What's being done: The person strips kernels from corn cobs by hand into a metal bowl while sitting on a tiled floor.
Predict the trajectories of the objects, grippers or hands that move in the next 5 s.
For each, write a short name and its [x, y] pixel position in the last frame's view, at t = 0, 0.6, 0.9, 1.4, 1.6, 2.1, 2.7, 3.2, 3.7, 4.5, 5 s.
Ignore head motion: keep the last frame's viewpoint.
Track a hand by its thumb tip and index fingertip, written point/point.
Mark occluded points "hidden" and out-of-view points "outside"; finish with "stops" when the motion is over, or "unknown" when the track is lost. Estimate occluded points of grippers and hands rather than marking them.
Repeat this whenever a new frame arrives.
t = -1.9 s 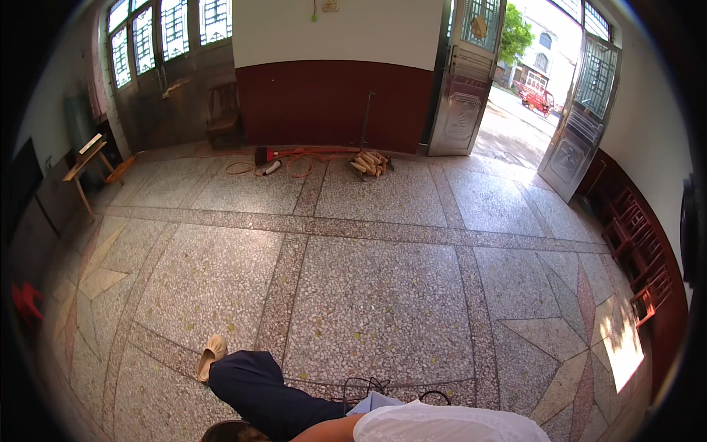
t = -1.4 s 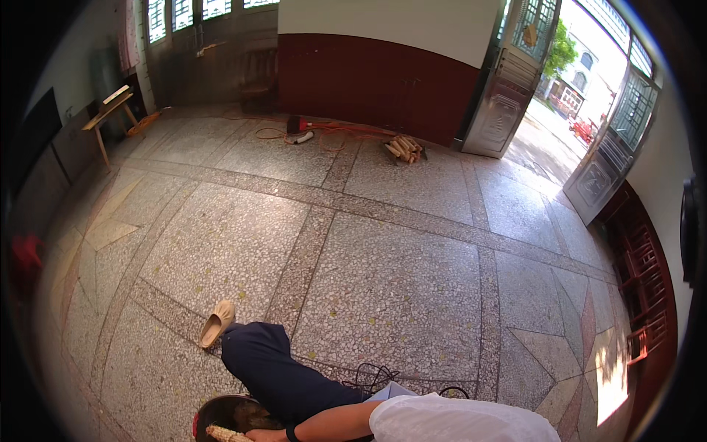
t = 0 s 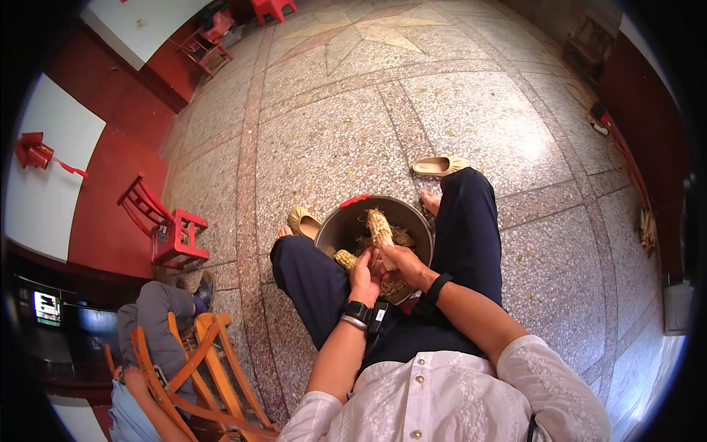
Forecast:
partly shelled corn cob: [381, 235] [377, 239] [378, 235] [381, 239] [379, 240] [381, 239] [378, 231] [365, 227] [367, 236] [361, 242] [358, 241]
left hand: [366, 252]/[372, 248] [367, 246]/[380, 248] [369, 247]/[376, 245] [379, 250]/[382, 253] [379, 250]/[384, 254] [381, 249]/[387, 252] [379, 243]/[384, 246] [366, 253]/[372, 255] [356, 253]/[364, 250] [357, 251]/[361, 254] [358, 254]/[358, 252]
right hand: [384, 242]/[378, 257] [381, 245]/[377, 263] [379, 254]/[380, 263] [380, 257]/[387, 263] [384, 258]/[389, 261] [386, 258]/[389, 260] [385, 243]/[384, 253] [371, 239]/[369, 249] [373, 247]/[368, 259] [366, 257]/[366, 266] [365, 263]/[367, 268]

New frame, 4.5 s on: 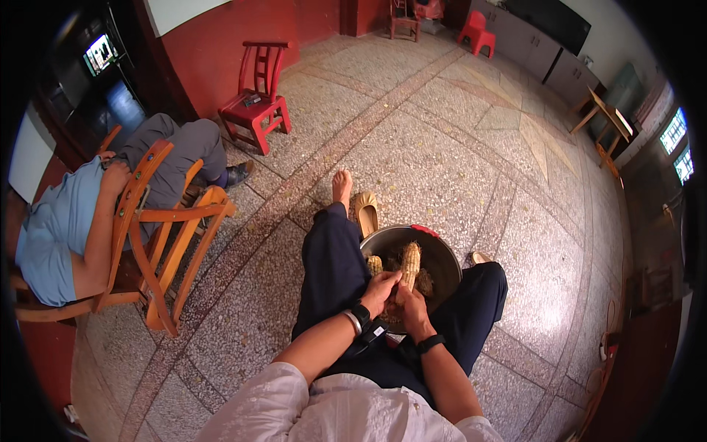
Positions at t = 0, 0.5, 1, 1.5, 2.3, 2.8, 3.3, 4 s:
partly shelled corn cob: [409, 269] [407, 266] [412, 266] [408, 269] [409, 270] [411, 270] [423, 263] [404, 271]
right hand: [403, 282]/[394, 288] [398, 286]/[393, 290] [400, 288]/[397, 289] [396, 291]/[392, 294] [397, 290]/[395, 293] [405, 283]/[398, 288] [420, 278]/[407, 278] [400, 284]/[392, 289]

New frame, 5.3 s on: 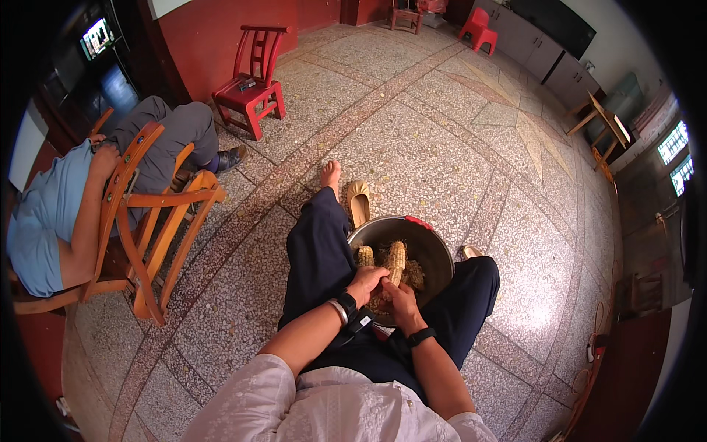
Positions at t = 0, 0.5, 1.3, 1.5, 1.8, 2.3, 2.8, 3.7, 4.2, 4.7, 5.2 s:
partly shelled corn cob: [394, 266] [409, 263] [395, 261] [397, 259] [400, 260] [403, 260] [400, 260] [404, 260] [400, 260] [403, 261] [416, 258]
left hand: [387, 270]/[388, 273] [383, 270]/[385, 273] [386, 260]/[389, 270] [388, 261]/[389, 265] [390, 263]/[390, 262] [394, 268]/[394, 262] [390, 263]/[393, 267] [394, 270]/[396, 268] [393, 265]/[393, 272] [387, 267]/[387, 267] [376, 268]/[377, 264]
right hand: [387, 279]/[383, 286] [403, 273]/[394, 279] [389, 277]/[381, 280] [386, 278]/[381, 281] [385, 282]/[382, 281] [386, 283]/[384, 280] [385, 284]/[383, 282] [387, 283]/[385, 281] [386, 283]/[385, 283] [389, 280]/[387, 281] [400, 276]/[399, 274]

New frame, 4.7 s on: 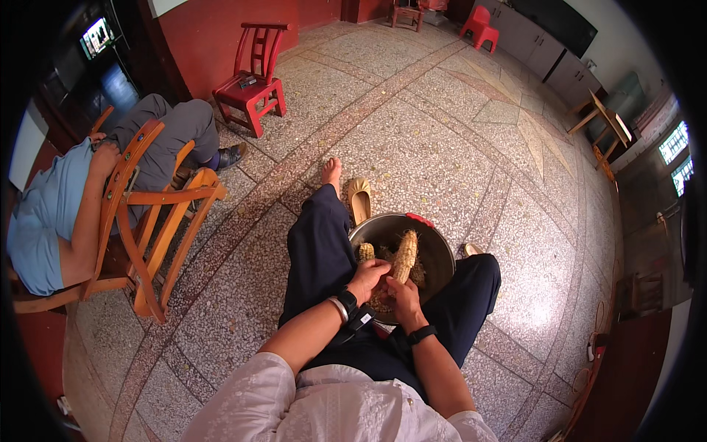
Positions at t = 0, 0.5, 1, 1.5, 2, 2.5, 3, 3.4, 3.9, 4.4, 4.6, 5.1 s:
left hand: [389, 265]/[389, 264] [378, 265]/[379, 262] [394, 262]/[394, 265] [393, 266]/[392, 265] [392, 267]/[392, 266] [384, 266]/[386, 262] [391, 260]/[396, 270] [394, 261]/[398, 269] [390, 265]/[395, 266] [354, 251]/[358, 258] [356, 245]/[357, 252] [406, 250]/[406, 260]
right hand: [391, 278]/[389, 279] [403, 273]/[401, 272] [390, 279]/[387, 277] [386, 282]/[387, 279] [388, 281]/[390, 280] [395, 278]/[395, 278] [387, 281]/[386, 281] [388, 281]/[388, 281] [386, 279]/[385, 276] [375, 270]/[379, 262] [387, 273]/[392, 267] [382, 273]/[388, 268]

